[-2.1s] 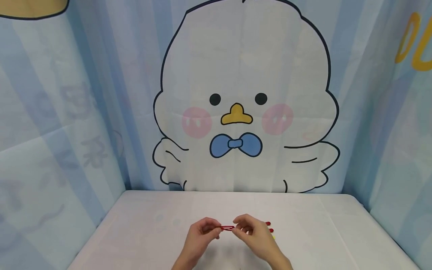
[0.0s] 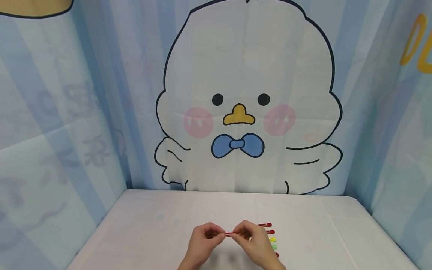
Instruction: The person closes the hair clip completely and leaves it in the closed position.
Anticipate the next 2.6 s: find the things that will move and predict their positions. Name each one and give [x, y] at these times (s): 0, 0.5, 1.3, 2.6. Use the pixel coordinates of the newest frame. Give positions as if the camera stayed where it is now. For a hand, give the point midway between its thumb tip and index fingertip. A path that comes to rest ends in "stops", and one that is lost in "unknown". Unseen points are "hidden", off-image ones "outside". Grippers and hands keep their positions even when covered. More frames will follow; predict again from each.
red snap hair clip: [230, 234] [230, 235] [231, 235] [247, 240]
right hand: [233, 232] [233, 233] [232, 234] [250, 241]

